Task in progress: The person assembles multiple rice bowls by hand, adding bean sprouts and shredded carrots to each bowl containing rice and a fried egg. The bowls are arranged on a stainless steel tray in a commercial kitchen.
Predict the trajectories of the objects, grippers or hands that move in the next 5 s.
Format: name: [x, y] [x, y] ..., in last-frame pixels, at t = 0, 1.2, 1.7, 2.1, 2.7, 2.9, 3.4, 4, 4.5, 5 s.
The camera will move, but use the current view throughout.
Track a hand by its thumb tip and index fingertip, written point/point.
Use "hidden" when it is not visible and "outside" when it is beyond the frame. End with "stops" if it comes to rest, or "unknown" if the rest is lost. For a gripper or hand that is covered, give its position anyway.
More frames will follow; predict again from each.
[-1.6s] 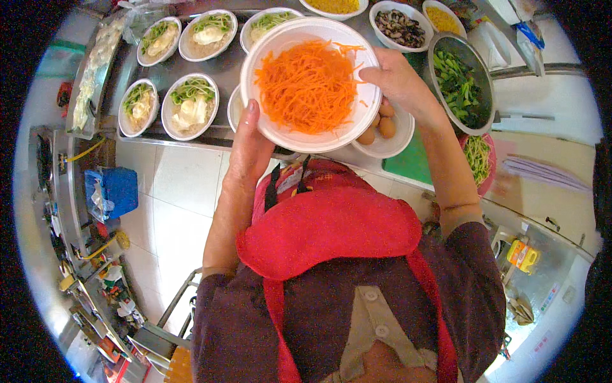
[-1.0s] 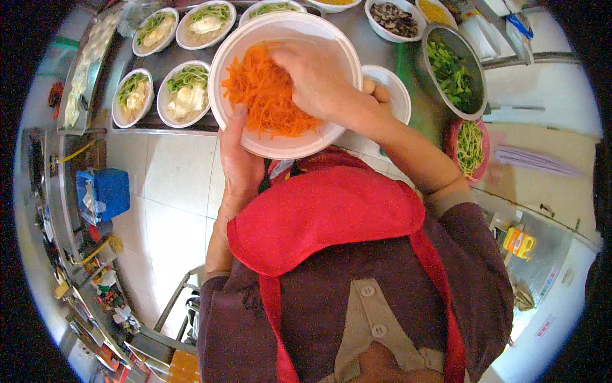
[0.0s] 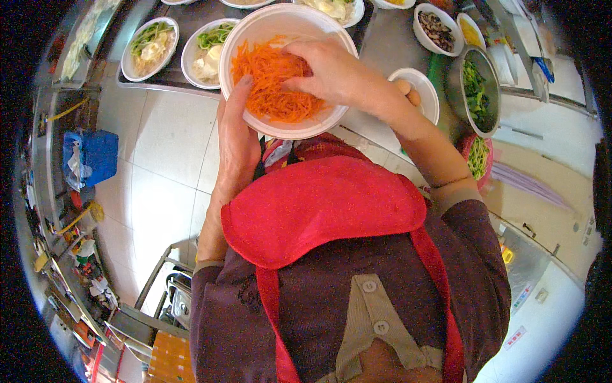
white bowl of shredded carrots: [289, 72] [273, 74] [188, 79] [181, 75] [182, 80] [185, 77] [232, 58] [246, 71] [240, 72] [182, 78]
handful of shredded carrots: hidden [325, 15] [314, 3] [312, 9] [307, 5] [305, 1] [301, 4] stops
handful of shredded carrots: hidden hidden hidden hidden hidden hidden hidden [228, 52] [239, 42] [307, 68]
left hand: [241, 77]/[252, 66] [234, 82]/[243, 75] [143, 93]/[160, 88] [135, 89]/[154, 82] [139, 94]/[154, 89] [143, 88]/[159, 81] [186, 64]/[202, 59] [199, 75]/[219, 66] [195, 78]/[213, 69] [142, 95]/[155, 84]
right hand: [285, 82]/[283, 49] [322, 13]/[321, 14] outside/[320, 5] [318, 3]/[324, 4] [309, 2]/[310, 1] [313, 0]/outside [216, 63]/[218, 36] [229, 64]/[228, 47] [242, 40]/[244, 31] [310, 64]/[311, 66]

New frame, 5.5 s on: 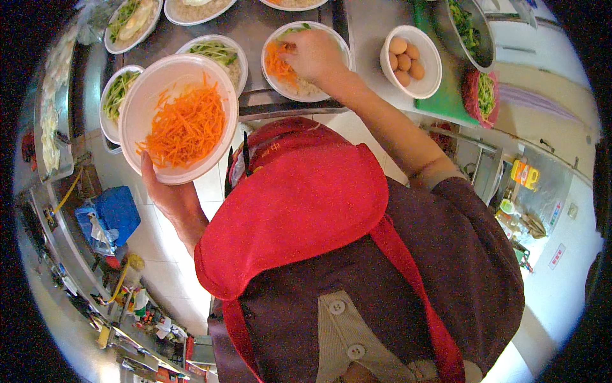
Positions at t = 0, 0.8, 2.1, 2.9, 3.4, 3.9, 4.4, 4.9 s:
white bowl of shredded carrots: [179, 119] [182, 129] [212, 109] [206, 108] [214, 102] [209, 102] [143, 147] [131, 151]
handful of shredded carrots: hidden hidden hidden hidden [207, 88] [202, 89] [199, 26] [192, 88]
left hand: [144, 154]/[151, 135] [149, 165]/[155, 146] [170, 144]/[180, 117] [167, 141]/[173, 115] [176, 136]/[183, 112] [174, 134]/[180, 111] [123, 188]/[129, 167] [111, 189]/[116, 169]
right hand: [283, 55]/[285, 48] [296, 52]/[294, 49] [233, 136]/[221, 106] [241, 120]/[229, 98] [206, 105]/[189, 88] [206, 99]/[198, 84] [194, 20]/[194, 17] [187, 89]/[192, 89]

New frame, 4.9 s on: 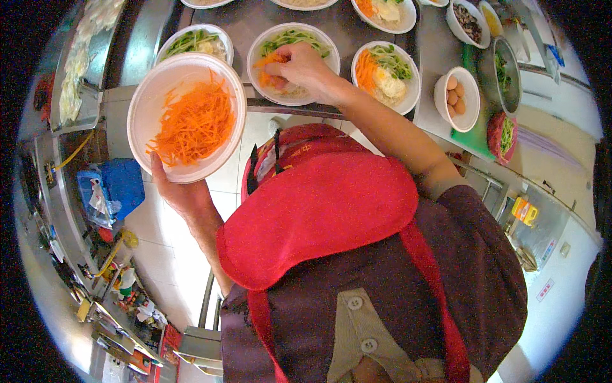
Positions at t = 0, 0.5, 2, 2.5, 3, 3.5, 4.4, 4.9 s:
white bowl of shredded carrots: [186, 118] [185, 115] [186, 127] [239, 92] [259, 87] [261, 82] [241, 79] [224, 96]
handful of shredded carrots: hidden hidden hidden hidden hidden [252, 74] outside outside
left hand: [153, 155]/[159, 134] [150, 148]/[159, 129] [153, 164]/[162, 142] [191, 126]/[200, 104] [210, 114]/[218, 91] [216, 110]/[220, 91] [198, 105]/[208, 90] [189, 125]/[197, 112]
right hand: [268, 69]/[269, 71] [271, 60]/[275, 56] [268, 61]/[260, 55] [246, 126]/[229, 101] [255, 94]/[245, 69] [248, 88]/[241, 63] outside outside

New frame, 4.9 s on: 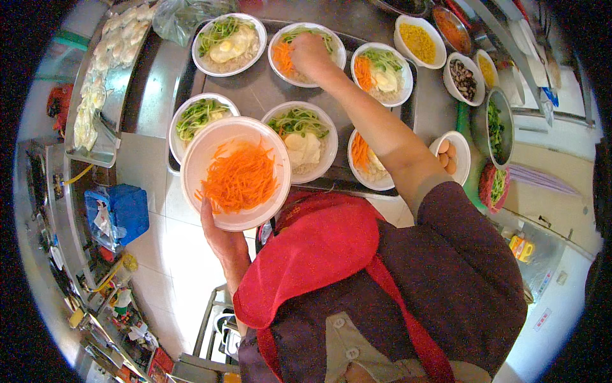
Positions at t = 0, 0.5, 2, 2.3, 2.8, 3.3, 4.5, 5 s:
white bowl of shredded carrots: [235, 173] hidden [218, 177] [198, 179] [200, 174] [211, 164] [202, 159] [172, 161]
handful of shredded carrots: hidden hidden hidden hidden hidden hidden [196, 150] [202, 49]
right hand: [289, 52]/[296, 51] [287, 64]/[288, 62] [273, 65]/[273, 60] [268, 58]/[271, 57] [272, 50]/[278, 43] [207, 196]/[194, 162] [196, 156]/[205, 152] [208, 49]/[211, 48]

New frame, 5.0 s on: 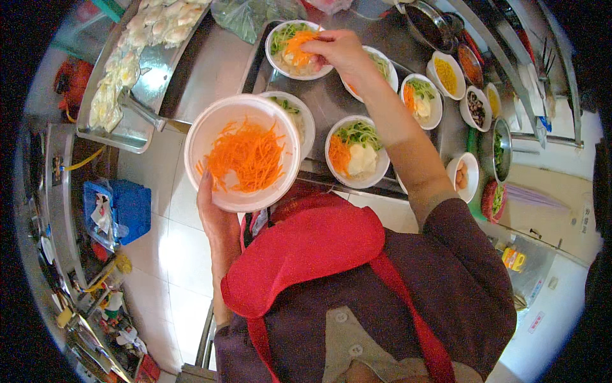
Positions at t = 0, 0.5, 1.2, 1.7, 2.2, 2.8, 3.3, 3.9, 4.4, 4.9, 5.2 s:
white bowl of shredded carrots: [242, 152] [232, 155] [234, 158] [237, 161] [269, 155] [281, 164] [269, 166] [193, 185] [196, 178] stops
handful of shredded carrots: [300, 46] [282, 60] [286, 63] [287, 60] [295, 74] stops
handful of shredded carrots: hidden hidden hidden hidden hidden [300, 151] [292, 145] [275, 141] [261, 145] stops
left hand: [205, 172]/[215, 157] [196, 177]/[204, 164] [199, 178]/[206, 166] [200, 182]/[209, 167] [232, 175]/[232, 155] [249, 185]/[247, 163] [236, 192]/[235, 170] [170, 219]/[172, 199] [171, 207]/[174, 190] stops
right hand: [304, 48]/[304, 48] [284, 56]/[287, 56] [283, 50]/[286, 48] [296, 57]/[297, 54] [279, 180]/[267, 153] [299, 163]/[292, 147] [295, 142]/[289, 130] [273, 138]/[272, 130] [259, 141]/[258, 128] [265, 132]/[263, 124] [262, 135]/[258, 129]

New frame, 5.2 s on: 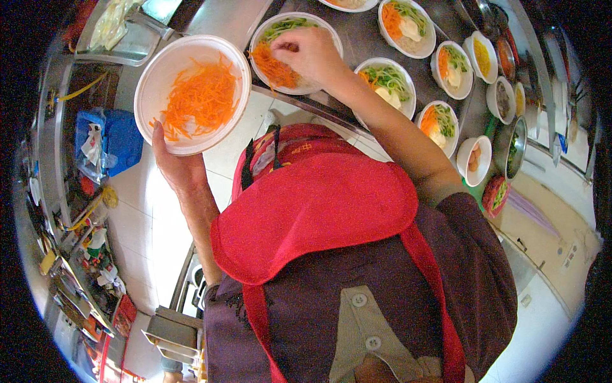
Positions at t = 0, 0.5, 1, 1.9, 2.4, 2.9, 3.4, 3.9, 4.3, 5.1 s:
white bowl of shredded carrots: [192, 95] [193, 99] [216, 84] [203, 101] [197, 109] [198, 111] [199, 111] [193, 111] [189, 111] [190, 99]
left hand: [158, 125]/[166, 109] [158, 129]/[166, 113] [173, 112]/[185, 93] unknown
right hand: [277, 53]/[274, 47] [266, 51]/[262, 47] [229, 60]/[224, 50] [287, 79]/[295, 71] [284, 69]/[290, 66] [272, 72]/[283, 63] [278, 78]/[283, 71] [254, 58]/[258, 53] [277, 24]/[281, 24] [289, 59]/[289, 55]

